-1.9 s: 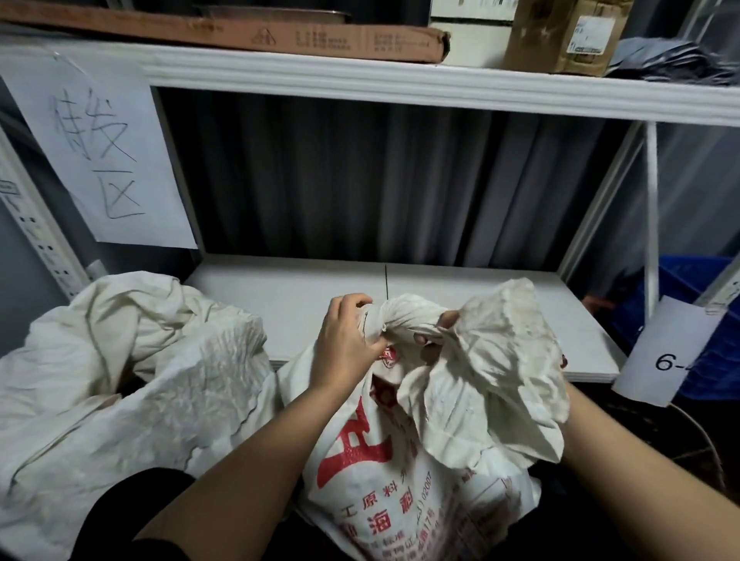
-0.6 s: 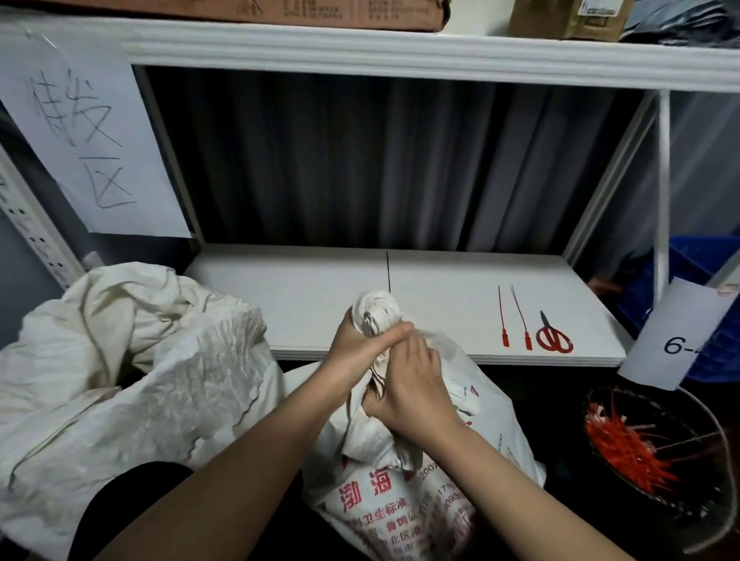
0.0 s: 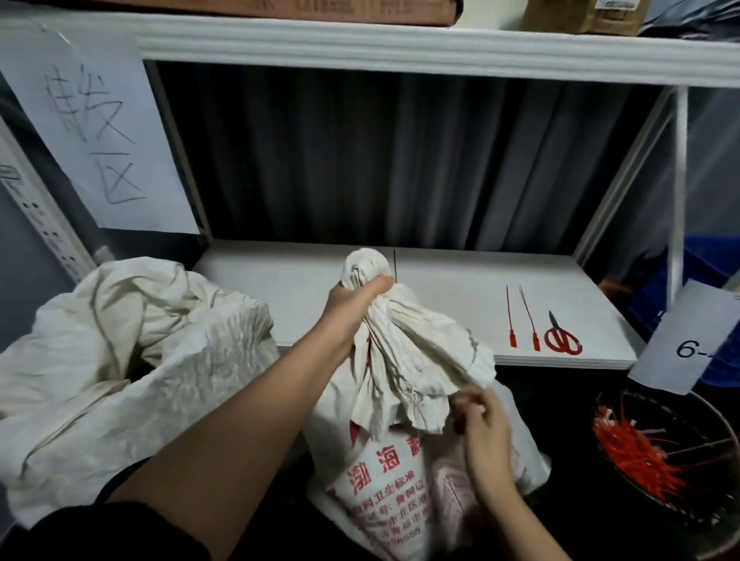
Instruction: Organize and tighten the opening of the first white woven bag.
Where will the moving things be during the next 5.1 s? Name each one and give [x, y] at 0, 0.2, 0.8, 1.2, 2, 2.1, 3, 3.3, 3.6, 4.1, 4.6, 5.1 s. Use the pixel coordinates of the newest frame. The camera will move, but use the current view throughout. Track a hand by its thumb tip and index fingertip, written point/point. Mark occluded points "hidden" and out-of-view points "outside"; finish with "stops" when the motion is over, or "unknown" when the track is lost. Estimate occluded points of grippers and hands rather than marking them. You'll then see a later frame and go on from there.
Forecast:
white woven bag with red print: [410, 434] [410, 437] [411, 442] [413, 449] [416, 447] [415, 448] [415, 452] [417, 456] [427, 457] [424, 447] [424, 457] [425, 446]
left hand: [393, 280]/[387, 284] [399, 291]/[393, 292] [406, 296]/[393, 287] [404, 300]/[395, 296] [415, 300]/[409, 302] [409, 303]/[404, 305] [434, 347]/[398, 278] [449, 384]/[422, 338] [431, 392]/[426, 365] [418, 363]/[427, 349] [451, 401]/[434, 339] [428, 356]/[424, 360]
right hand: [461, 399]/[448, 394] [470, 327]/[451, 309] [383, 363]/[386, 332] [388, 392]/[380, 367] [395, 367]/[395, 361] [389, 367]/[396, 356] [400, 310]/[407, 300] [437, 280]/[439, 271] [477, 232]/[478, 235] [404, 327]/[402, 320] [408, 304]/[422, 299] [404, 306]/[425, 293]

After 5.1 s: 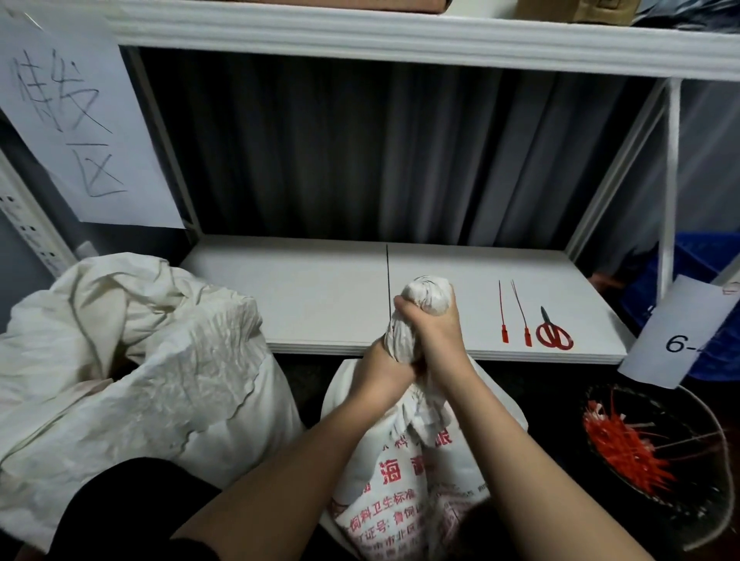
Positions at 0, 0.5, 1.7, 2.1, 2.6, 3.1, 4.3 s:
left hand: [418, 353]/[414, 357] [418, 372]/[399, 329] [415, 353]/[415, 352] [400, 347]/[401, 340] [423, 376]/[380, 338] [416, 426]/[395, 389] [405, 382]/[380, 373]
right hand: [393, 303]/[414, 290] [389, 329]/[391, 322] [374, 341]/[395, 324] [375, 333]/[403, 313] [408, 350]/[424, 313] [405, 393]/[417, 355] [412, 372]/[433, 348]

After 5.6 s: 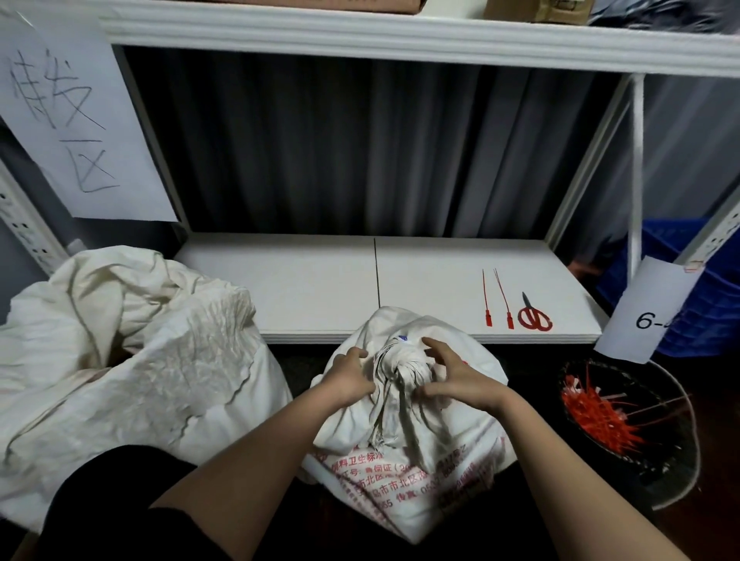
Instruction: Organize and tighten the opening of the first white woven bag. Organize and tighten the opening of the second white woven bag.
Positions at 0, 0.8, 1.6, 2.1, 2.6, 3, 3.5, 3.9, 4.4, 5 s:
white woven bag with red print: [407, 422] [360, 387] stops
white woven bag with green and red print: [133, 376] [133, 376] [143, 391] [130, 385] [148, 384] [154, 383] [166, 380] [172, 377] [176, 375] [176, 381]
left hand: [374, 386]/[363, 357] [242, 308]/[252, 307] [166, 351]/[156, 326] [134, 332]/[157, 319] [171, 335]/[194, 309] [201, 359]/[212, 340] [167, 226]/[164, 200] [177, 251]/[159, 241] [100, 256]/[90, 247] [118, 260]/[105, 222]
right hand: [415, 391]/[418, 340] [270, 292]/[259, 297] [198, 349]/[202, 347] [230, 326]/[227, 357] [239, 310]/[249, 294] [211, 233]/[220, 220] [214, 246]/[188, 204] [225, 228]/[197, 213] [284, 230]/[257, 218] [173, 241]/[168, 234]

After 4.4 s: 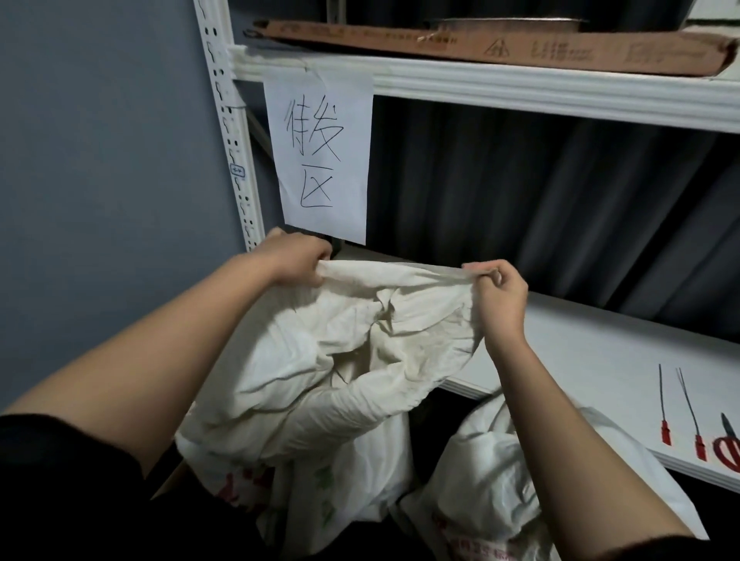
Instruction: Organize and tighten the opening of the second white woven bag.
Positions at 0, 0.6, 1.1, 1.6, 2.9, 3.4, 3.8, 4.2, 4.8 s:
white woven bag with green and red print: [335, 387] [333, 394] [331, 393] [323, 380] [323, 404] [320, 406] [326, 400] [326, 382] [314, 386]
left hand: [325, 273]/[321, 264] [341, 281]/[339, 246] [316, 331]/[320, 331] [279, 229]/[274, 230] [273, 299]/[247, 291] [285, 320]/[290, 277] [232, 274]/[225, 258] [227, 228]/[218, 217] [230, 251]/[238, 261]
right hand: [486, 285]/[466, 269] [385, 274]/[383, 267] [427, 277]/[420, 274] [386, 274]/[404, 247] [424, 259]/[413, 244] [433, 265]/[418, 244] [435, 265]/[423, 248] [301, 299]/[303, 273] [175, 365]/[204, 321]

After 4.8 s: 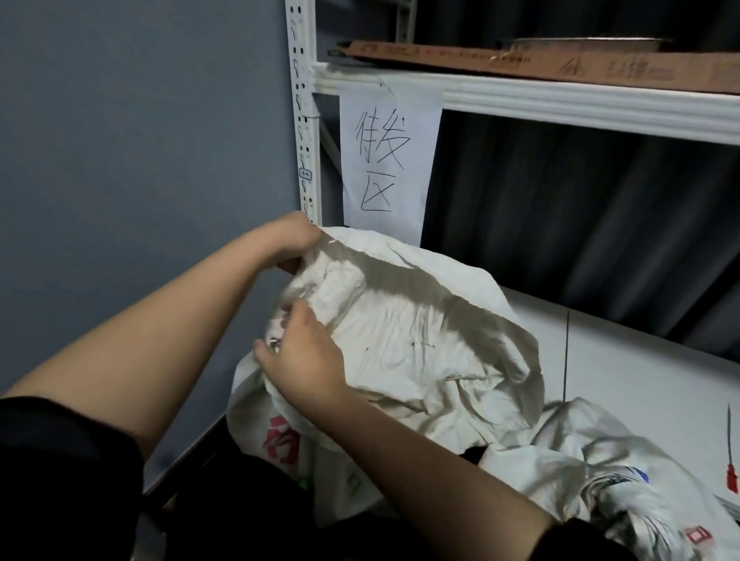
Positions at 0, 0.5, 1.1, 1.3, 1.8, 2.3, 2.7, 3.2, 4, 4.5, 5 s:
white woven bag with green and red print: [376, 370] [381, 368] [387, 378] [384, 371] [386, 369] [378, 354] [381, 356] [389, 361] [382, 355] [381, 360] [385, 349]
left hand: [307, 244]/[313, 254] [337, 242]/[348, 253] [365, 232]/[370, 249] [368, 310]/[380, 276] [348, 262]/[349, 270] [340, 245]/[334, 254] [334, 267]/[303, 237] [420, 286]/[414, 287] [347, 306]/[336, 295] [334, 299]/[331, 294] [336, 214]/[324, 193]
right hand: [257, 338]/[281, 304] [282, 300]/[318, 307] [397, 250]/[399, 272] [424, 224]/[421, 243] [429, 256]/[444, 249] [380, 344]/[381, 327] [427, 277]/[440, 299] [529, 336]/[519, 340] [583, 307]/[591, 298] [594, 298]/[593, 293] [543, 251]/[588, 249]

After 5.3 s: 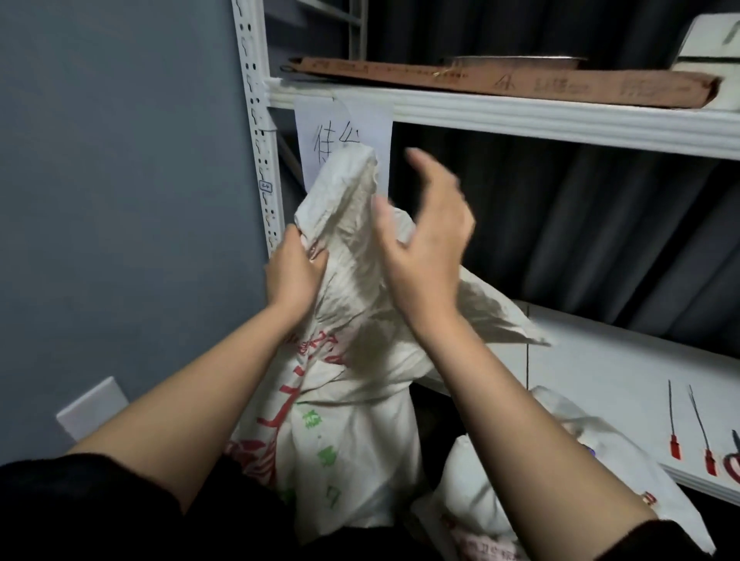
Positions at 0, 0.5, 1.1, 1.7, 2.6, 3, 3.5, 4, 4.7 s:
white woven bag with green and red print: [353, 359] [348, 379] [355, 363] [357, 351] [361, 348] [354, 353] [350, 359] [357, 355] [350, 363]
left hand: [322, 245]/[303, 233] [320, 294]/[307, 252] [340, 286]/[330, 270] [360, 271]/[358, 269] [363, 268]/[360, 273] [373, 305]/[374, 286] [335, 303]/[345, 287] [349, 289]/[353, 278] [386, 311]/[383, 299]
right hand: [382, 191]/[419, 149] [394, 229]/[399, 233] [408, 204]/[415, 208] [375, 154]/[391, 166] [383, 201]/[404, 219] [325, 135]/[365, 172] [390, 254]/[419, 203] [431, 211]/[426, 211] [370, 172]/[375, 177]

